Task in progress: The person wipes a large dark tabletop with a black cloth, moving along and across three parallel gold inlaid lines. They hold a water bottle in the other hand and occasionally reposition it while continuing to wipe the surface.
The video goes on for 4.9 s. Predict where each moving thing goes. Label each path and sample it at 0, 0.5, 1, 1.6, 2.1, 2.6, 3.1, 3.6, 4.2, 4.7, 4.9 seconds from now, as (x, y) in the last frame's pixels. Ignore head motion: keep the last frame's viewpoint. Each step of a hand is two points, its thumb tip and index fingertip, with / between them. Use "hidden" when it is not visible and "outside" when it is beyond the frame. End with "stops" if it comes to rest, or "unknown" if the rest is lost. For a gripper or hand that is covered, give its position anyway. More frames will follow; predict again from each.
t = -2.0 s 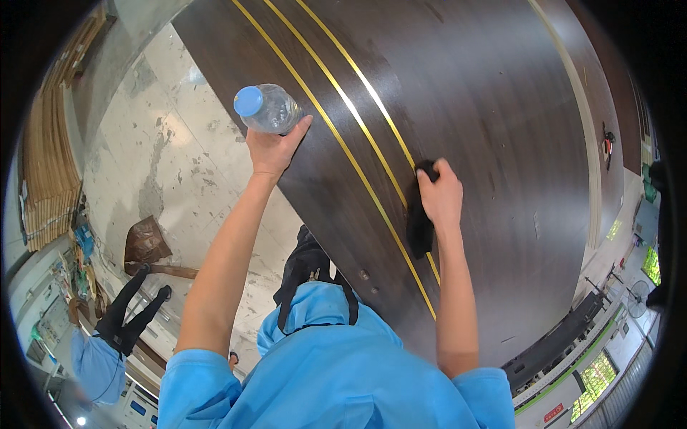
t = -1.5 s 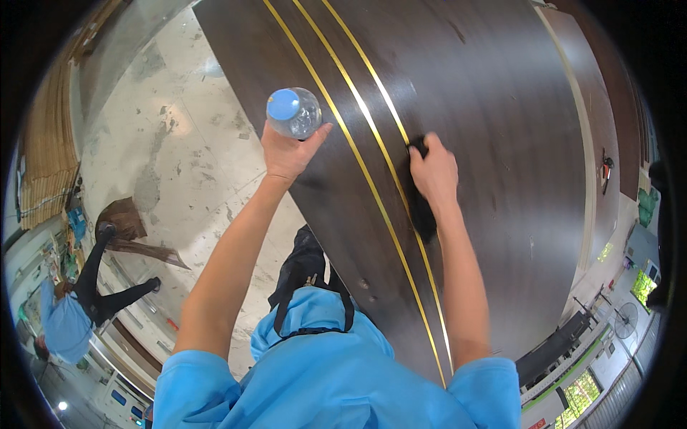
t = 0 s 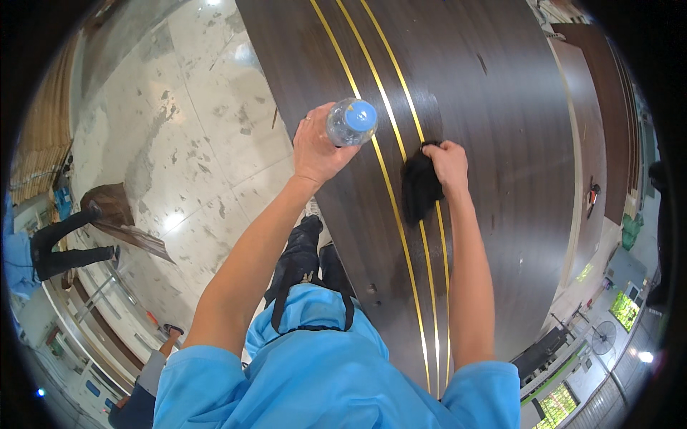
clear water bottle with blue cap: (350, 122) (317, 111) (327, 160) (319, 143) (323, 151) (333, 158) (381, 235) (392, 322) (422, 342) stops
black cloth: (421, 184) (402, 192) (415, 310) (402, 257) (423, 286) (433, 320) (419, 257) (424, 315) (437, 316) stops
left hand: (359, 142)/(341, 110) (351, 134)/(339, 117) (363, 176)/(347, 152) (355, 167)/(342, 145) (362, 172)/(343, 147) (366, 186)/(350, 155) (390, 268)/(381, 235) (390, 341)/(393, 314) (405, 359)/(416, 336) (408, 358)/(416, 335) (408, 353)/(417, 328)
right hand: (427, 155)/(434, 164) (428, 170)/(434, 171) (439, 295)/(443, 297) (432, 253)/(434, 249) (439, 256)/(443, 255) (446, 318)/(450, 318) (439, 265)/(446, 260) (414, 320)/(428, 314) (447, 317)/(447, 305) (451, 319)/(450, 305) (454, 317)/(452, 310)

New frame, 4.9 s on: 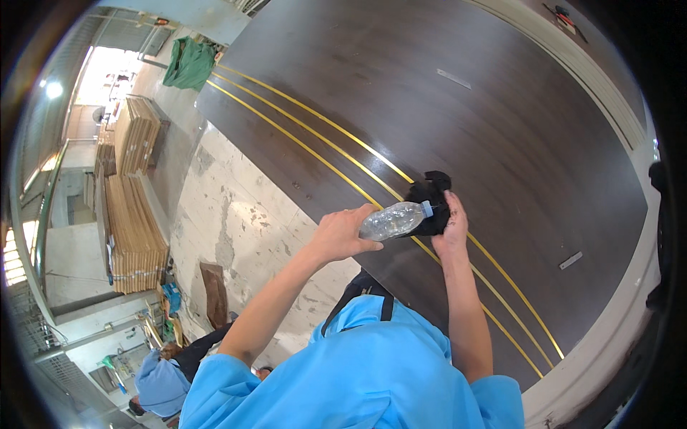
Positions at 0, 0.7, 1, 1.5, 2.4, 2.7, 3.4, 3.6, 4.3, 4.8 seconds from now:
clear water bottle with blue cap: (394, 221) (267, 161) (276, 169) (280, 175) (285, 174) (286, 171) (290, 170) (290, 167) (297, 160) (276, 160)
black cloth: (430, 203) (413, 177) (394, 162) (409, 164) (426, 171) (430, 171) (359, 131) (356, 137) (371, 153) (451, 222)
left hand: (379, 248)/(375, 212) (289, 160)/(273, 151) (301, 163)/(286, 154) (304, 164)/(287, 155) (306, 163)/(286, 155) (306, 163)/(285, 153) (307, 162)/(286, 152) (307, 162)/(288, 152) (308, 159)/(290, 151) (302, 159)/(289, 152)
right hand: (447, 193)/(443, 189) (419, 184)/(427, 174) (402, 169)/(402, 155) (408, 166)/(420, 160) (420, 171)/(430, 163) (427, 175)/(436, 166) (354, 127)/(363, 117) (358, 143)/(365, 131) (370, 153)/(374, 143) (449, 229)/(457, 215)

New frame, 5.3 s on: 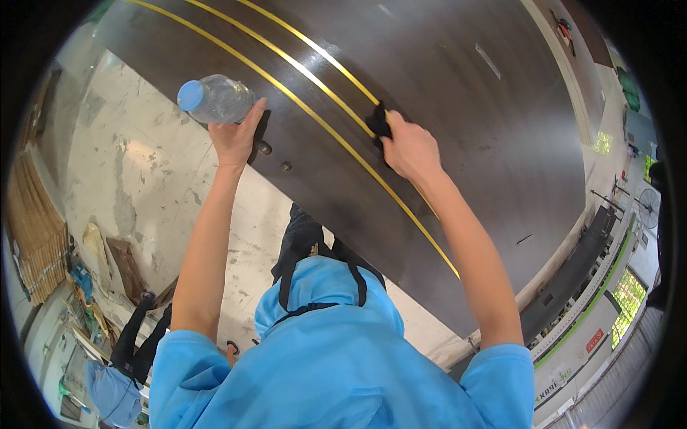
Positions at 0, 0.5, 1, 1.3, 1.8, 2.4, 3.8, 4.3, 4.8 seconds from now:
clear water bottle with blue cap: (217, 100) (218, 98) (288, 130) (281, 125) (285, 125) (278, 121) (505, 313) stops
black cloth: (379, 124) (394, 129) (471, 231) (450, 204) (476, 271) (447, 275) (482, 273) (486, 277) (488, 276)
left hand: (266, 102)/(245, 90) (261, 99)/(246, 90) (293, 120)/(274, 109) (281, 114)/(263, 103) (279, 114)/(256, 98) (273, 105)/(253, 90) (453, 296)/(462, 264) (466, 299)/(470, 270) (462, 295)/(467, 268)
right hand: (391, 147)/(398, 134) (388, 141)/(399, 133) (463, 234)/(465, 239) (427, 189)/(436, 178) (472, 249)/(486, 243) (433, 263)/(451, 255) (493, 270)/(490, 258) (498, 276)/(497, 262) (500, 275)/(499, 261)

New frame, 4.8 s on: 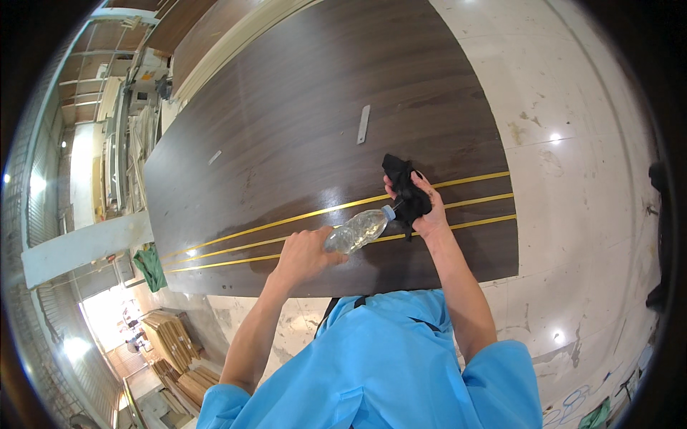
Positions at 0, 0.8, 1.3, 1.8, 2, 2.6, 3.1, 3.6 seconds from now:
clear water bottle with blue cap: (360, 231) (275, 148) (281, 137) stops
black cloth: (406, 194) (410, 176) (436, 160) (487, 160) (356, 170) (364, 174) (395, 178) (419, 195)
left hand: (344, 260)/(330, 235) (293, 153)/(276, 139) (296, 153)/(274, 144) (267, 211)/(256, 202) (272, 210)/(263, 201) (251, 256)/(239, 246) stops
right hand: (415, 173)/(397, 166) (403, 203)/(414, 182) (420, 181)/(434, 164) (466, 175)/(487, 160) (351, 201)/(354, 177) (352, 197)/(363, 177) (374, 195)/(391, 181) (413, 196)/(424, 186)

